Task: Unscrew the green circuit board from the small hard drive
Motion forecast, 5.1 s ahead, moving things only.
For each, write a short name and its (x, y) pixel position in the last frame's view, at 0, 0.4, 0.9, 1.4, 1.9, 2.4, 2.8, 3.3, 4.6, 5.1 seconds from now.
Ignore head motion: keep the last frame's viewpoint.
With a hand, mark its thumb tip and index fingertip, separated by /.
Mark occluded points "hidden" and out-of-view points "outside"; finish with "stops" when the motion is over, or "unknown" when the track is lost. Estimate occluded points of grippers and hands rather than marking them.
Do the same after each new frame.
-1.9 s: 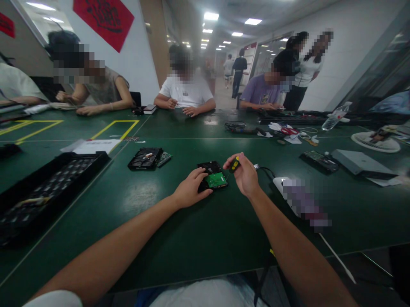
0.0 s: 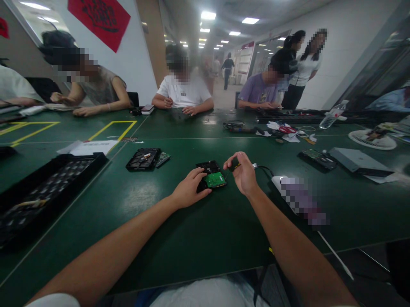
right hand: (239, 152)/(234, 158) (239, 152)/(231, 155) (238, 153)/(234, 158) (235, 155)/(232, 157) (235, 155)/(229, 159) (239, 152)/(229, 157) (232, 156)/(232, 159) (239, 153)/(231, 157) (236, 154)/(232, 158) (230, 156)/(231, 159)

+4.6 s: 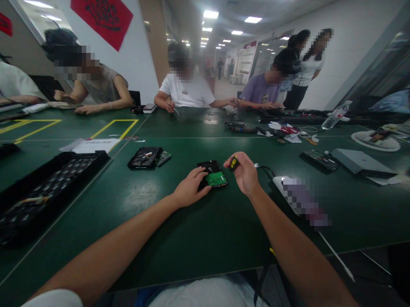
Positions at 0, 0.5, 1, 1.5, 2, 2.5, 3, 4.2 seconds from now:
right hand: (238, 153)/(234, 157) (232, 156)/(233, 159) (233, 155)/(232, 158) (239, 153)/(231, 157) (242, 152)/(234, 157) (238, 154)/(236, 158) (231, 158)/(232, 155) (244, 152)/(232, 153)

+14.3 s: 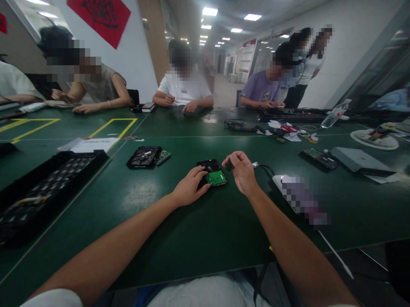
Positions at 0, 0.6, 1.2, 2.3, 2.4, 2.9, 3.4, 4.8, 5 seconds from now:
right hand: (233, 155)/(232, 157) (242, 151)/(237, 156) (236, 153)/(232, 157) (241, 151)/(231, 156) (236, 153)/(231, 157) (245, 150)/(233, 159) (240, 152)/(233, 161) (246, 149)/(234, 158) (241, 151)/(236, 157)

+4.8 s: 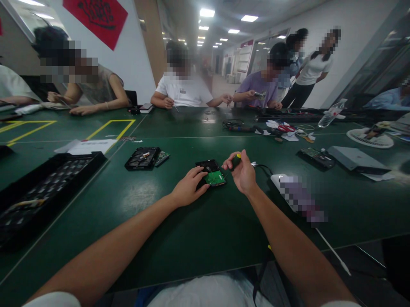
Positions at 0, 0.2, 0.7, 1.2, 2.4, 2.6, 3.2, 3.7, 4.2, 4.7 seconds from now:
right hand: (244, 149)/(232, 158) (239, 151)/(234, 157) (235, 153)/(230, 159) (234, 153)/(230, 158) (243, 149)/(232, 156) (237, 152)/(233, 157) (233, 154)/(232, 158) (238, 152)/(233, 158) (234, 154)/(229, 159) (242, 150)/(231, 158)

